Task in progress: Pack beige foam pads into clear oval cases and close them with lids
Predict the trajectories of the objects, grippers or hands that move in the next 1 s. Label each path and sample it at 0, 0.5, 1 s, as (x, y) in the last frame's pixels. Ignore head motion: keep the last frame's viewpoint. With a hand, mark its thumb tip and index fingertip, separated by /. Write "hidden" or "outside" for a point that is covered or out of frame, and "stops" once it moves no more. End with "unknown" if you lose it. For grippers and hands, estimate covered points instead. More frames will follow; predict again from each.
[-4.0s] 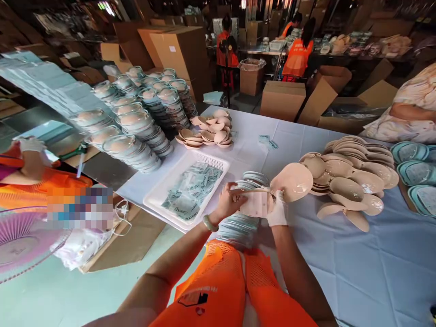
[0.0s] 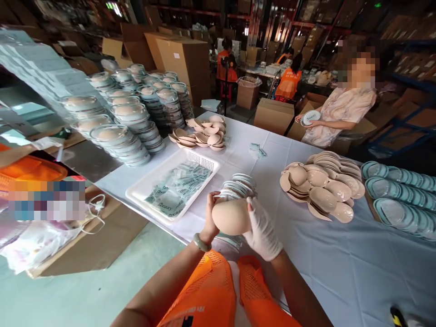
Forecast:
beige foam pad: (232, 217) (233, 218) (234, 230)
left hand: (227, 201)/(223, 193) (229, 242)/(216, 220) (222, 246)/(216, 221)
right hand: (238, 227)/(241, 204) (234, 226)/(233, 222) (233, 233)/(232, 225)

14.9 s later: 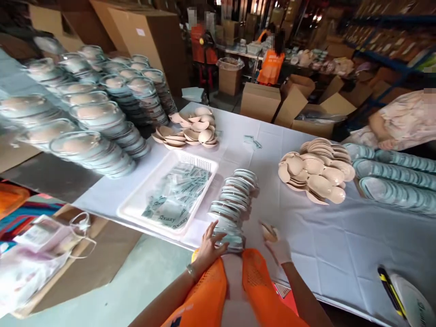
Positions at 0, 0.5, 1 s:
beige foam pad: (268, 233) (229, 237) hidden
left hand: (225, 242)/(225, 235) (224, 243)/(221, 234) (224, 247)/(225, 223)
right hand: (269, 237)/(270, 230) (231, 234)/(233, 236) (238, 231)/(236, 236)

